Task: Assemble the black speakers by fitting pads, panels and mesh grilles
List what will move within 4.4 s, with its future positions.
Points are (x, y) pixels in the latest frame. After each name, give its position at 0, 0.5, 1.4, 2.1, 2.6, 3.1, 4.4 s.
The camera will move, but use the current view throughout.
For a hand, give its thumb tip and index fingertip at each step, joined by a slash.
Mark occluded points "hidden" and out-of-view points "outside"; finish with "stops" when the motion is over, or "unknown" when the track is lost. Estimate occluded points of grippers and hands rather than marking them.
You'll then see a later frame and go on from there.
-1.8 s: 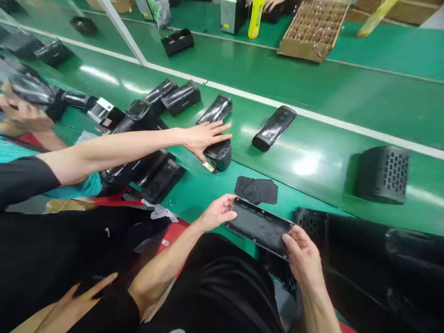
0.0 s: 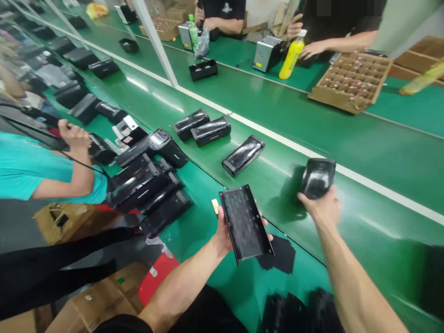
black speaker body: (318, 178) (296, 190) (304, 268) (299, 297) (286, 293) (282, 292) (285, 307)
black mesh grille panel: (246, 223) (244, 219) (242, 253) (234, 258) (225, 257) (227, 257) (255, 256)
left hand: (220, 206)/(257, 204) (221, 199)/(255, 202) (220, 221)/(254, 236) (238, 255)/(239, 241) (228, 251)/(229, 240) (228, 250)/(230, 240) (241, 229)/(267, 242)
right hand: (297, 194)/(326, 186) (290, 197)/(311, 183) (308, 268)/(326, 241) (299, 297)/(316, 273) (285, 293)/(303, 271) (280, 295)/(298, 270) (274, 301)/(318, 272)

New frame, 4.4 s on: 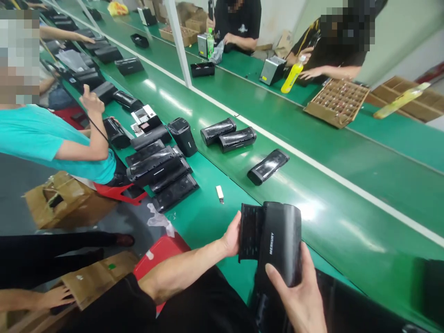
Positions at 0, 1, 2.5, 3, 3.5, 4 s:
black speaker body: (279, 248) (281, 243) (293, 245) (297, 263) (292, 259) (283, 270)
black mesh grille panel: (251, 232) (261, 240) hidden hidden hidden hidden
left hand: (240, 211)/(262, 221) (264, 216)/(286, 236) (267, 212)/(276, 207) (265, 243)/(280, 198) (270, 235)/(268, 199) (271, 231)/(293, 263)
right hand: (268, 259)/(302, 242) (271, 261)/(306, 239) (278, 273)/(327, 272) (298, 304)/(332, 282) (298, 289)/(329, 275) (309, 304)/(334, 254)

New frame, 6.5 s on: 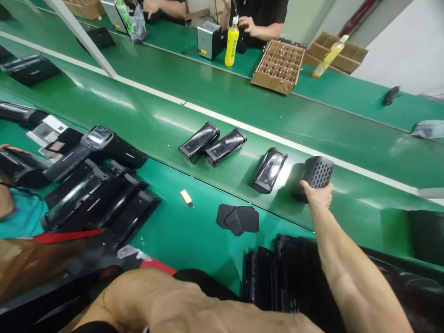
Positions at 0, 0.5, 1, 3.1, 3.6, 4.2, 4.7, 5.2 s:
black speaker body: (316, 177) (358, 209) stops
black mesh grille panel: (321, 173) (366, 209) stops
black mesh grille panel: hidden (261, 282) (258, 280) (214, 249) (214, 249) (216, 253) (214, 249) (229, 257)
thin black pad: hidden hidden hidden hidden (264, 235) (218, 248) (215, 245) (230, 254)
right hand: (300, 181)/(327, 184) (296, 266)/(292, 267) (265, 308)/(263, 307) unknown

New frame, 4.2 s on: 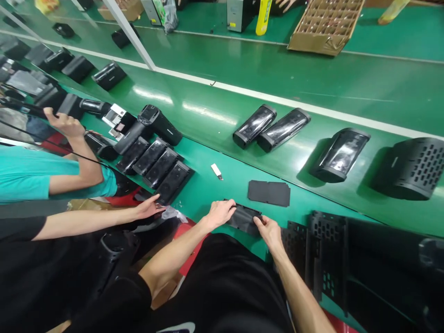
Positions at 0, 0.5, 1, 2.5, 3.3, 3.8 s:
black speaker body: (340, 155) (340, 155) (340, 155) (340, 155) (340, 155) (375, 159)
black mesh grille panel: (242, 221) (241, 218) (256, 218) (260, 214) (263, 198) (252, 177)
thin black pad: (243, 218) (241, 216) (257, 218) (261, 214) (262, 200) (251, 180)
left hand: (235, 208)/(235, 207) (226, 202)/(226, 201) (239, 199)/(235, 196) (237, 198)/(240, 190) (227, 198)/(246, 176) (231, 187)/(251, 162)
right hand: (254, 216)/(258, 223) (258, 211)/(261, 212) (277, 216)/(278, 211) (285, 215)/(285, 206) (291, 205)/(292, 198) (348, 173)/(398, 183)

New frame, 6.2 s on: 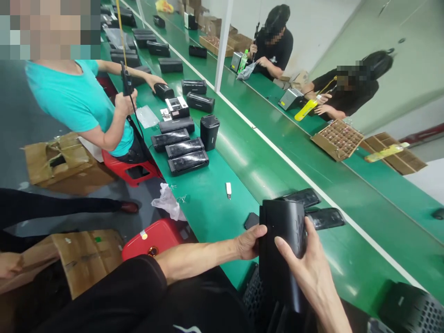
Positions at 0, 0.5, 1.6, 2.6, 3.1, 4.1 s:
black speaker body: (282, 250) (283, 250) (301, 245) (313, 246) (313, 246) (295, 260)
left hand: (264, 229)/(284, 233) (270, 229)/(284, 235) (271, 218)/(287, 191) (280, 218)/(301, 194) (281, 218)/(300, 194) (275, 222)/(280, 238)
right hand: (278, 235)/(307, 217) (283, 235)/(299, 220) (301, 289)/(324, 274) (303, 290)/(334, 272) (305, 289)/(334, 272) (309, 295)/(333, 256)

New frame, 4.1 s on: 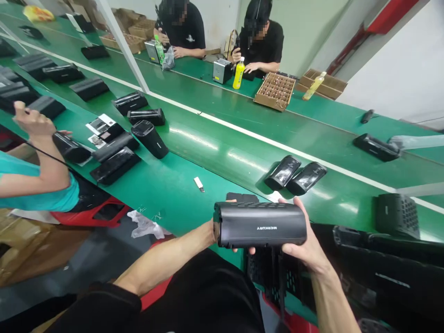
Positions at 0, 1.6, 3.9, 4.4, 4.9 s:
black speaker body: (260, 224) (240, 213) (260, 158) stops
black mesh grille panel: hidden (238, 210) (262, 157) stops
black speaker body: (282, 173) (282, 173) (178, 198) (175, 194) (163, 197)
black speaker body: (307, 179) (307, 179) (182, 165) (175, 172) (175, 172)
left hand: (238, 198)/(253, 208) (228, 195)/(229, 188) (177, 206)/(172, 184) (173, 199)/(164, 177) unknown
right hand: (282, 245)/(294, 200) (258, 223)/(252, 222) (192, 170)/(186, 150) (182, 170)/(186, 162) unknown

